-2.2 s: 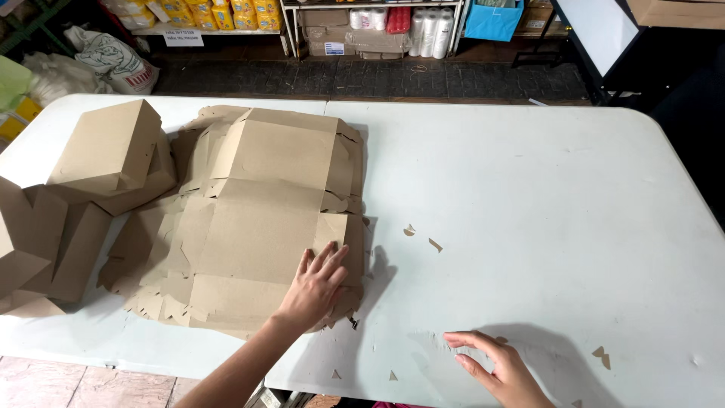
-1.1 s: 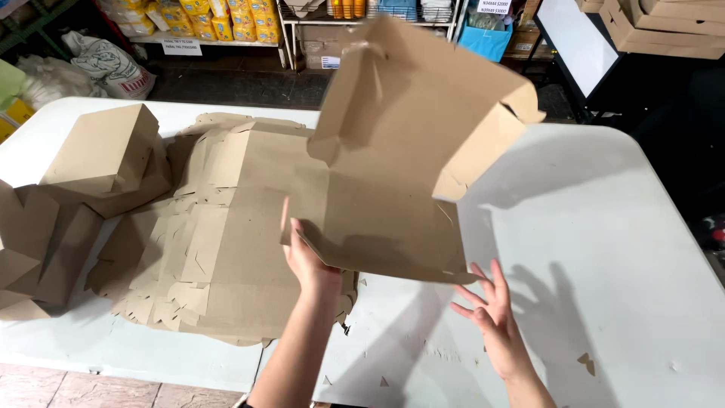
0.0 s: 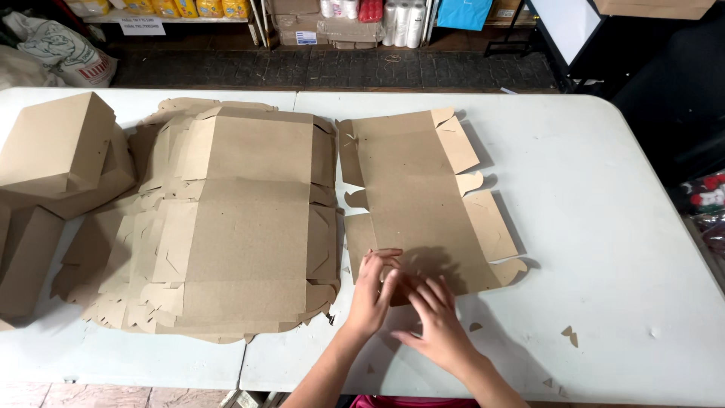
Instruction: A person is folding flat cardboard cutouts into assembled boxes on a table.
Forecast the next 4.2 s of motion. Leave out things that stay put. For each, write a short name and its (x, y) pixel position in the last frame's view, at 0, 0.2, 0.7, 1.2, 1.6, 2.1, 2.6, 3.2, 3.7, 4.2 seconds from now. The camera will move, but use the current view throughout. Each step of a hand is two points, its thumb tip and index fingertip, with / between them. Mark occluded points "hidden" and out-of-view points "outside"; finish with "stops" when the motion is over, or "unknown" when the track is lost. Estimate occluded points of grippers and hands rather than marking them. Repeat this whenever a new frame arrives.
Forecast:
brown cardboard box cutout: (417, 204) (417, 202) (434, 205) (373, 217) (372, 213) (373, 213) (369, 212) (368, 212) (375, 207) (396, 203)
left hand: (399, 271)/(401, 271) (355, 267)/(368, 245) (402, 221)/(411, 222) (417, 273)/(406, 272) (434, 269)/(422, 270) (443, 271)/(437, 272) (431, 273)/(428, 272) (360, 297)/(359, 269) (367, 267)/(365, 266) (389, 263)/(399, 252)
right hand: (395, 330)/(403, 283) (393, 296)/(397, 279) (485, 286)/(476, 284) (480, 290)/(478, 282) (485, 290)/(487, 289) (473, 285)/(475, 284) (460, 283)/(459, 275) (404, 275)/(403, 269) (421, 268)/(415, 263) (421, 268)/(415, 261)

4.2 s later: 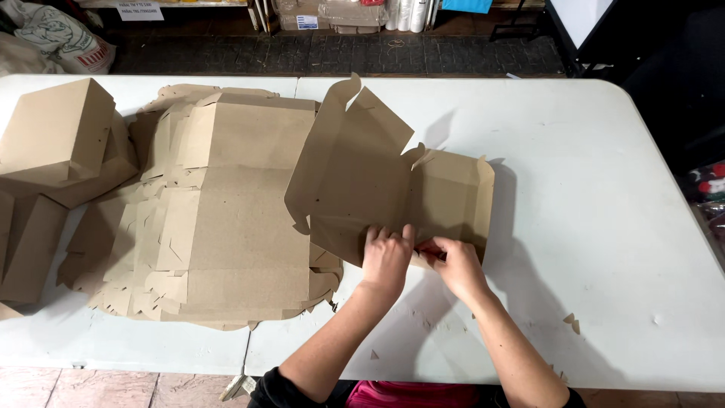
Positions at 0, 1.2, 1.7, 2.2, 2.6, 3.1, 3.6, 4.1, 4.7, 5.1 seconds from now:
brown cardboard box cutout: (399, 193) (437, 196) (478, 204) (493, 194) (484, 197) (485, 194) (484, 191) (493, 204) (501, 218) (490, 200)
left hand: (391, 253)/(402, 243) (408, 236)/(415, 233) (376, 234)/(389, 229) (423, 300)/(411, 270) (396, 277)/(388, 277) (406, 266)/(399, 269) (414, 267)/(398, 262) (431, 269)/(426, 258) stops
right hand: (424, 258)/(418, 251) (477, 275)/(477, 272) (468, 344)/(452, 281) (446, 287)/(438, 278) (444, 260)/(438, 260) (431, 258)/(427, 257) (464, 262)/(447, 246) (470, 264)/(470, 263) (484, 279)/(482, 279) (463, 262)/(463, 261)

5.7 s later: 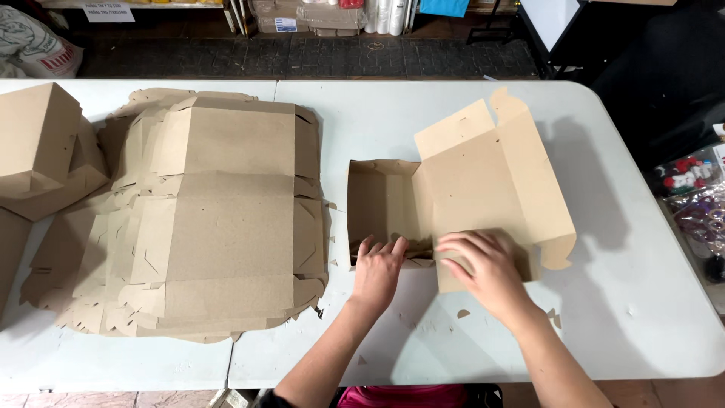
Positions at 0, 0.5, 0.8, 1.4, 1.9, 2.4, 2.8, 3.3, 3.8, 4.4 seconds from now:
brown cardboard box cutout: (453, 195) (402, 215) (399, 209) (399, 208) (391, 205) (417, 203) (469, 229) (432, 209) (421, 207) (426, 201)
left hand: (402, 261)/(400, 255) (353, 267)/(375, 261) (404, 290)/(413, 281) (422, 266)/(419, 271) (420, 272)/(414, 272) (427, 278)/(421, 274) (387, 262)/(400, 263) (413, 296)/(413, 292) (392, 289)/(384, 292) (394, 277)/(387, 283)
right hand: (455, 257)/(446, 251) (489, 283)/(483, 276) (457, 281)/(453, 277) (444, 280)/(448, 277) (435, 279)/(437, 273) (472, 285)/(466, 273) (450, 298)/(451, 282) (433, 319)/(431, 294) (414, 275)/(416, 277) (419, 273)/(420, 266)

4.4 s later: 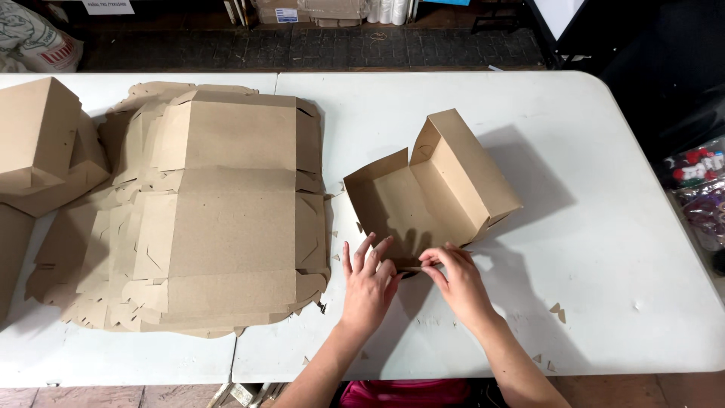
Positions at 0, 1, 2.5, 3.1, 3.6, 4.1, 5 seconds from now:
brown cardboard box cutout: (431, 195) (442, 231) (430, 232) (445, 240) (550, 240) (639, 241) (643, 244)
left hand: (398, 272)/(391, 278) (391, 223)/(374, 213) (368, 208)/(376, 195) (414, 296)/(401, 269) (293, 291)/(284, 266) (189, 291)/(121, 298) (78, 256)/(85, 268)
right hand: (424, 268)/(424, 260) (516, 218)/(524, 193) (505, 234)/(504, 232) (482, 280)/(499, 251) unknown

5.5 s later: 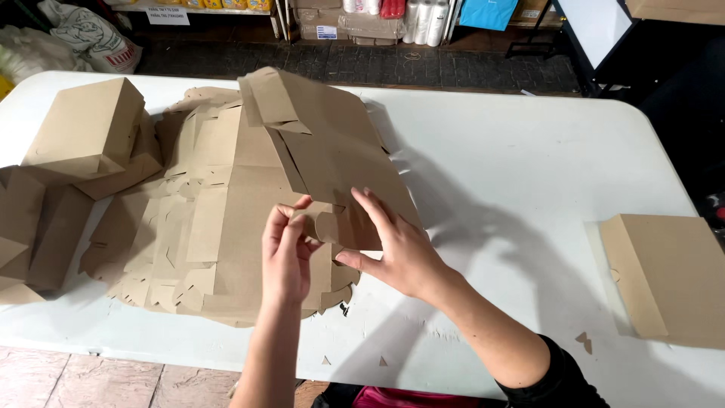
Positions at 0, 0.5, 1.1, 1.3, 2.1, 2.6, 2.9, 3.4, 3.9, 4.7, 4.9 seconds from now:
brown cardboard box cutout: (328, 164) (335, 175) (470, 166) (473, 190) (446, 205) (463, 208) (460, 212) (431, 216) (430, 211) (424, 212) (446, 215)
brown cardboard box cutout: hidden hidden (281, 183) (235, 196) (246, 196) stops
left hand: (300, 220)/(299, 222) (345, 253)/(338, 242) (167, 228)/(153, 240) (115, 245)/(82, 250) (390, 299)/(398, 282) (414, 301)/(436, 284) (417, 266)/(425, 264) (467, 286)/(459, 282) (458, 280)/(456, 286) (455, 288)/(467, 292) (437, 269)/(449, 278)
right hand: (340, 255)/(354, 188) (339, 256)/(347, 221) (586, 168)/(557, 164) (593, 231)/(575, 223) (511, 309)/(509, 283) (429, 301)/(433, 278) (473, 313)/(462, 298) (499, 325)/(500, 322) (496, 314)/(506, 306) (531, 308)/(514, 277) (522, 308)/(522, 289)

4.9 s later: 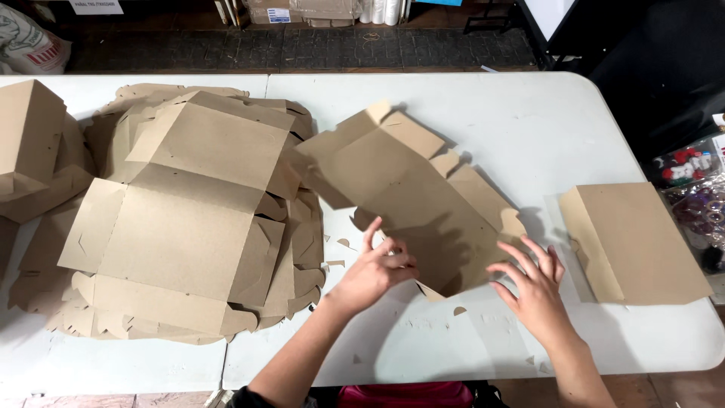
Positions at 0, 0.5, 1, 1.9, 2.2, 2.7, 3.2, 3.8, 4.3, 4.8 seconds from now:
brown cardboard box cutout: (408, 204) (430, 210) (422, 202) (424, 199) (417, 198) (426, 213) (422, 200) stops
left hand: (404, 261)/(416, 268) (347, 265)/(365, 260) (384, 303)/(378, 308) (373, 285)/(372, 292) (350, 276)/(352, 278) (387, 266)/(384, 264) (392, 263)/(389, 265) (388, 267)/(388, 269) (390, 272)/(389, 271) (389, 269)/(389, 259)
right hand: (490, 289)/(489, 270) (423, 327)/(422, 283) (414, 307)/(411, 297) (400, 279)/(390, 266) (446, 277)/(431, 252) (424, 263)/(425, 262) (406, 268)/(409, 273) (414, 264)/(413, 266) (415, 263)/(409, 267) (409, 272)/(400, 261)

